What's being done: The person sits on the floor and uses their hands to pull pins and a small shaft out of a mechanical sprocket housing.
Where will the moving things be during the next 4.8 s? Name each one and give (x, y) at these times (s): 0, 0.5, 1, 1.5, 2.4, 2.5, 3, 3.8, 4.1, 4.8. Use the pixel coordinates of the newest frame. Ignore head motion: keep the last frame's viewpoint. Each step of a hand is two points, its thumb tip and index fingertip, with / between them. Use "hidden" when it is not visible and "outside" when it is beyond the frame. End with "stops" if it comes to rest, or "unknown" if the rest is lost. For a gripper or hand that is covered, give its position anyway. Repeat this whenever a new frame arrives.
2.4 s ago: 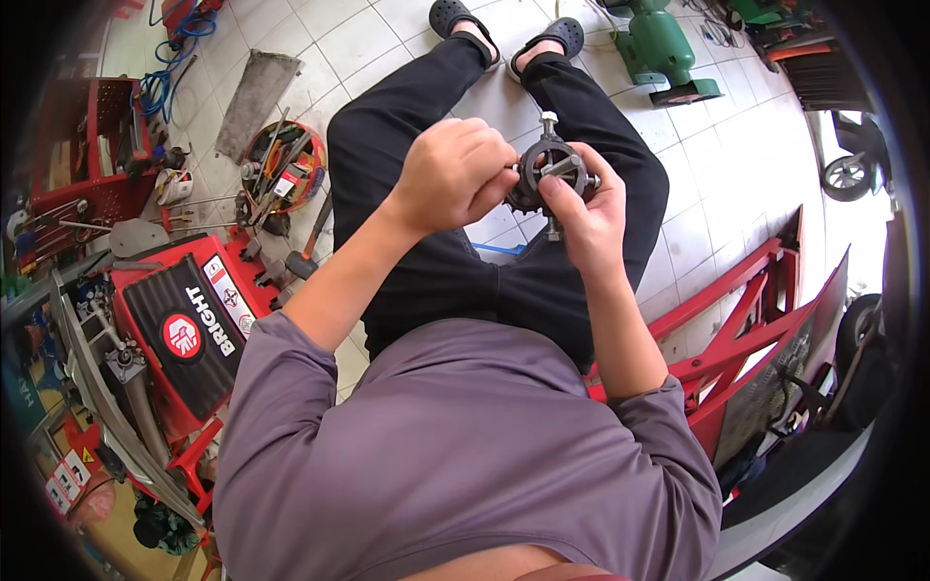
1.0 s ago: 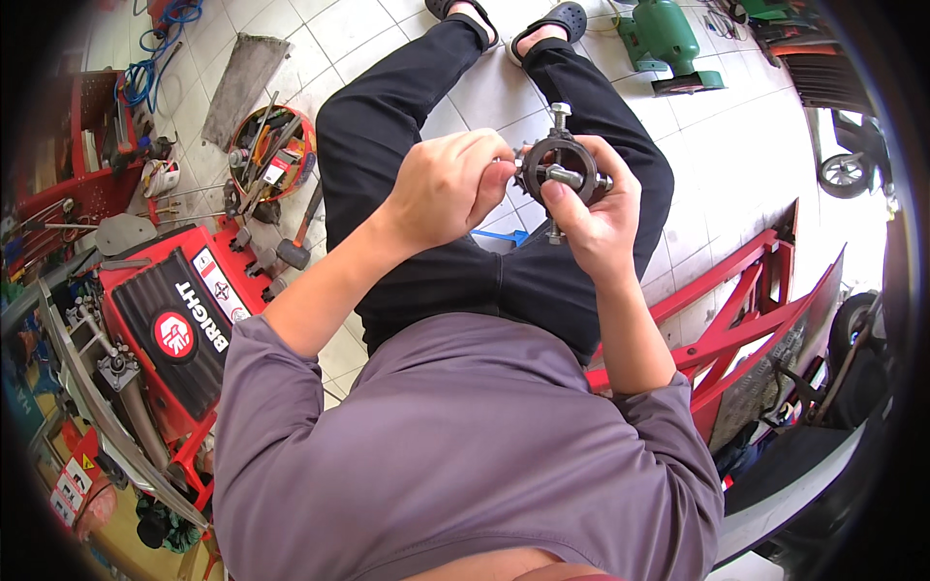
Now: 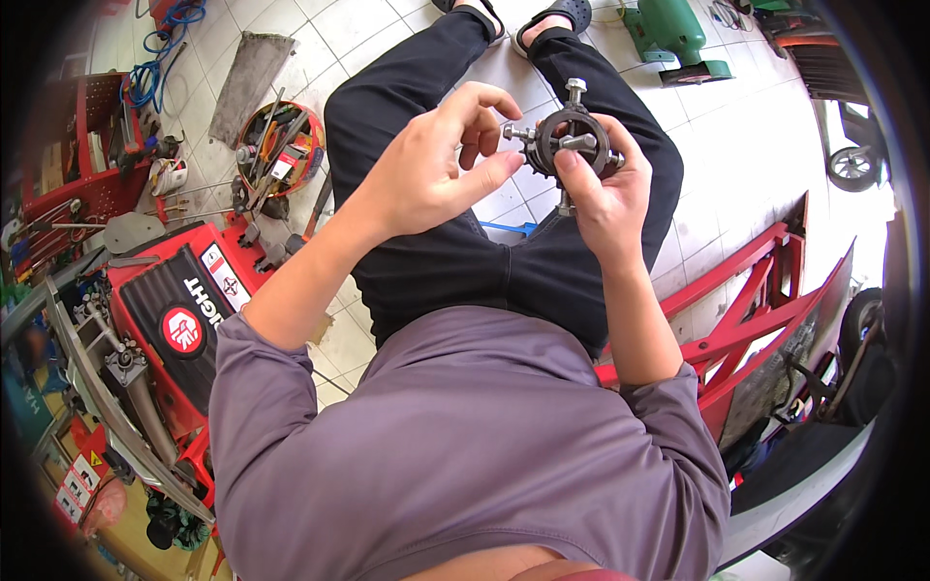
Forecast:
dark metal sprocket housing: (571, 147) (572, 149) (551, 164) (561, 162) (557, 157) (557, 158) (559, 158) (560, 160) stops
silver hex bolt: (517, 132) (519, 139) (497, 161) (504, 160) (504, 155) (501, 154) (502, 154) (503, 157) (500, 162) (497, 167)
left hand: (519, 148)/(509, 141) (505, 160)/(508, 123) (495, 171)/(476, 162) (498, 171)/(495, 144) (498, 161)/(486, 137) (500, 164)/(489, 138) (509, 172)/(506, 139) (497, 178)/(489, 138) (494, 167)/(484, 151) (497, 178)/(486, 155)
right hand: (552, 152)/(559, 131) (553, 152)/(561, 132) (532, 179)/(540, 150) (543, 174)/(548, 146) (539, 171)/(546, 142) (539, 171)/(545, 143) (542, 171)/(547, 144) (542, 172)/(547, 145) stops

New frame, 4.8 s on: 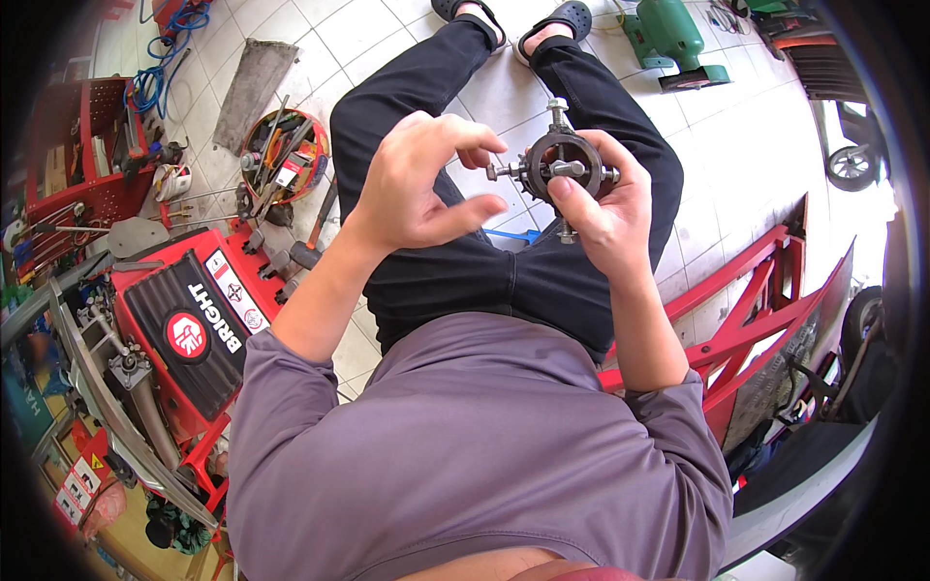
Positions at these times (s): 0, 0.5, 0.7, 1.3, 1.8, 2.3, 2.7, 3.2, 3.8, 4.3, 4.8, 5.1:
left hand: (504, 182)/(493, 159) (499, 173)/(485, 153) (486, 167)/(498, 149) (512, 174)/(502, 153) (501, 164)/(492, 144) (494, 165)/(489, 141) (488, 164)/(481, 143) (493, 169)/(481, 150) (490, 164)/(483, 148) (484, 156)/(480, 142) (490, 165)/(486, 150) (492, 166)/(484, 144)

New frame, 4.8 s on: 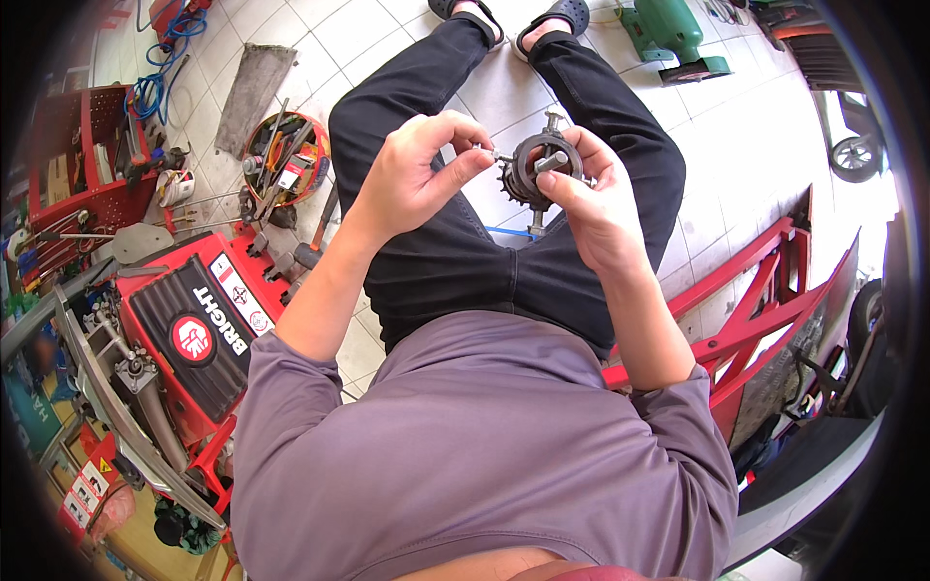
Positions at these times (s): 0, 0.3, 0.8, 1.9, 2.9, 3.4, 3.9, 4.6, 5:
left hand: (484, 162)/(480, 147) (485, 164)/(478, 142) (482, 168)/(479, 148) (483, 167)/(481, 130) (483, 163)/(484, 135) (484, 160)/(483, 139) (479, 149)/(478, 140) (483, 139)/(477, 147) (478, 147)/(479, 141)

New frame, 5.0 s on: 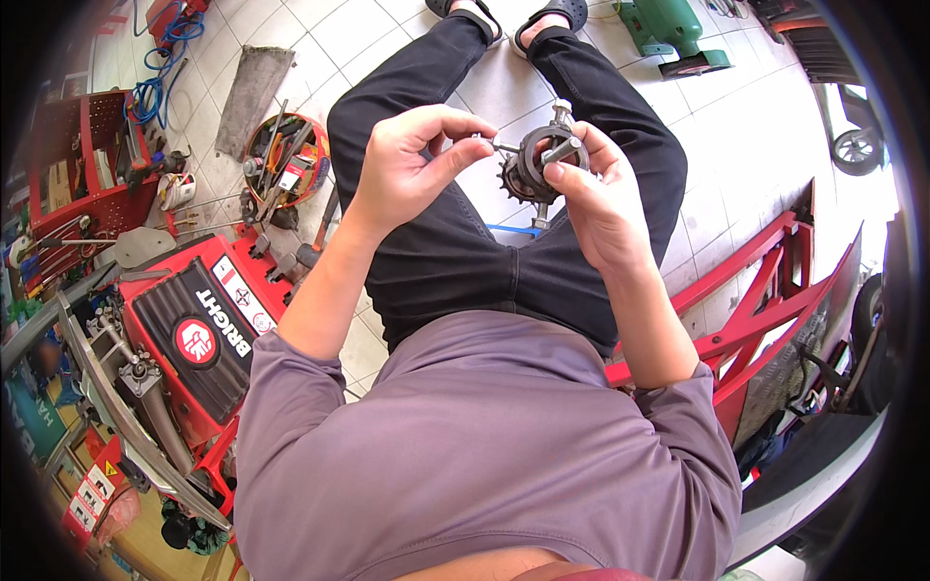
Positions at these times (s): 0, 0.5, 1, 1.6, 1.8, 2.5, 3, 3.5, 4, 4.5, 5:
dark metal sprocket housing: (549, 161) (547, 160) (546, 162) (552, 171) (550, 168) (549, 166) (558, 130) (525, 131) stops
silver hex bolt: (496, 144) (465, 92) (505, 118) hidden hidden hidden (481, 95) (458, 48) (482, 62) (516, 99) (524, 121)
left hand: (478, 145)/(478, 139) (443, 92)/(476, 105) (499, 127)/(525, 122) (499, 143)/(523, 135) (500, 139)/(525, 131) (500, 141)/(522, 134) (469, 93)/(483, 101) (458, 55)/(462, 58) (485, 67)/(478, 66) (522, 102)/(511, 96) (536, 142)/(530, 132)
right hand: (547, 163)/(550, 147) (542, 161)/(545, 144) (521, 148)/(528, 145) (516, 143)/(538, 156) (516, 136)/(526, 153) (513, 151)/(532, 154) (544, 99)/(539, 108) (504, 131)/(529, 133) (501, 131)/(524, 133) (520, 83)/(523, 113) (540, 119)/(535, 136)

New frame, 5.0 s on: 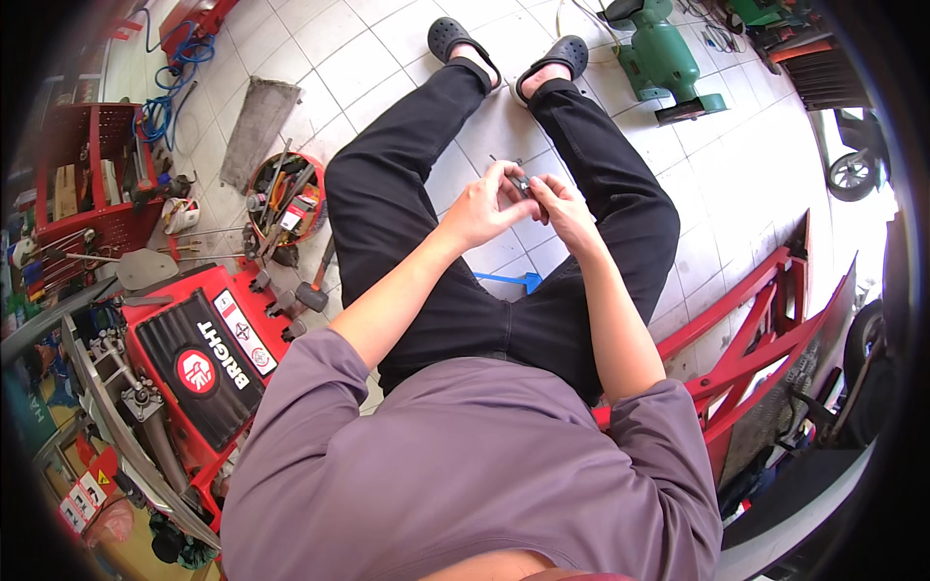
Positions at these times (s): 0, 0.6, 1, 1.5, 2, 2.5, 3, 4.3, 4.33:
left hand: (528, 204)/(523, 193) (517, 185)/(513, 183) (518, 186)/(512, 179) (514, 178)/(507, 190) (512, 171)/(508, 179) (513, 173)/(507, 181) (514, 172)/(506, 184) (511, 165)/(503, 179) (511, 165)/(502, 180)
right hand: (533, 180)/(528, 195) (529, 176)/(525, 192) (530, 177)/(526, 193) (524, 194)/(524, 186) (530, 187)/(520, 177) (534, 184)/(524, 179) (534, 182)/(526, 176) (536, 183)/(526, 165) (538, 181)/(527, 165)

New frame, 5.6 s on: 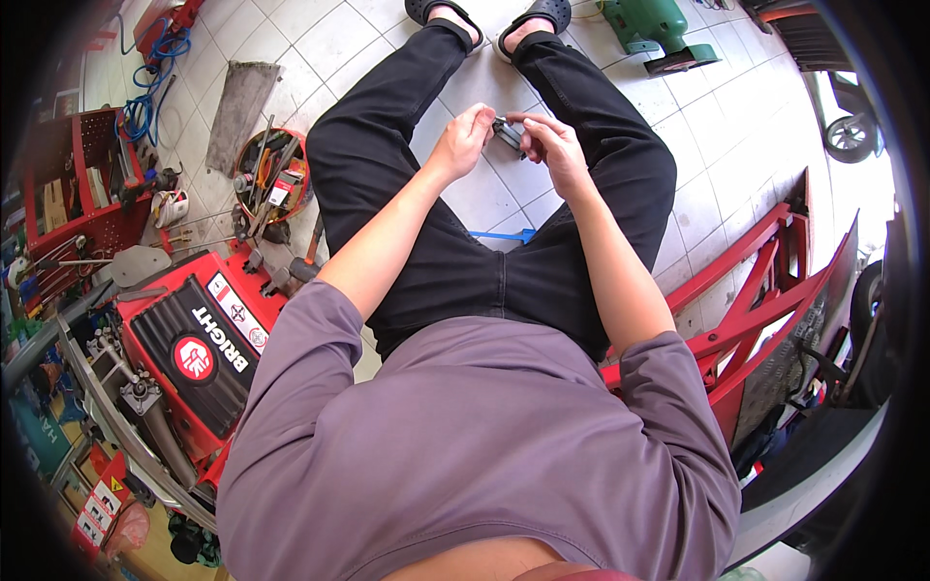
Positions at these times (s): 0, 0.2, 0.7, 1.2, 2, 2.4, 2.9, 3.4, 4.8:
left hand: (491, 107)/(487, 129) (493, 108)/(488, 129) (496, 115)/(492, 129) (500, 122)/(499, 140) (501, 119)/(490, 151) (488, 107)/(496, 127) (482, 105)/(499, 108) (478, 102)/(507, 113) (476, 87)/(509, 120)
right hand: (526, 121)/(515, 130) (532, 117)/(518, 120) (517, 126)/(510, 129) (513, 135)/(507, 130) (511, 134)/(509, 127) (521, 123)/(521, 120) (501, 142)/(501, 126) (534, 118)/(535, 107) (516, 141)/(514, 133)

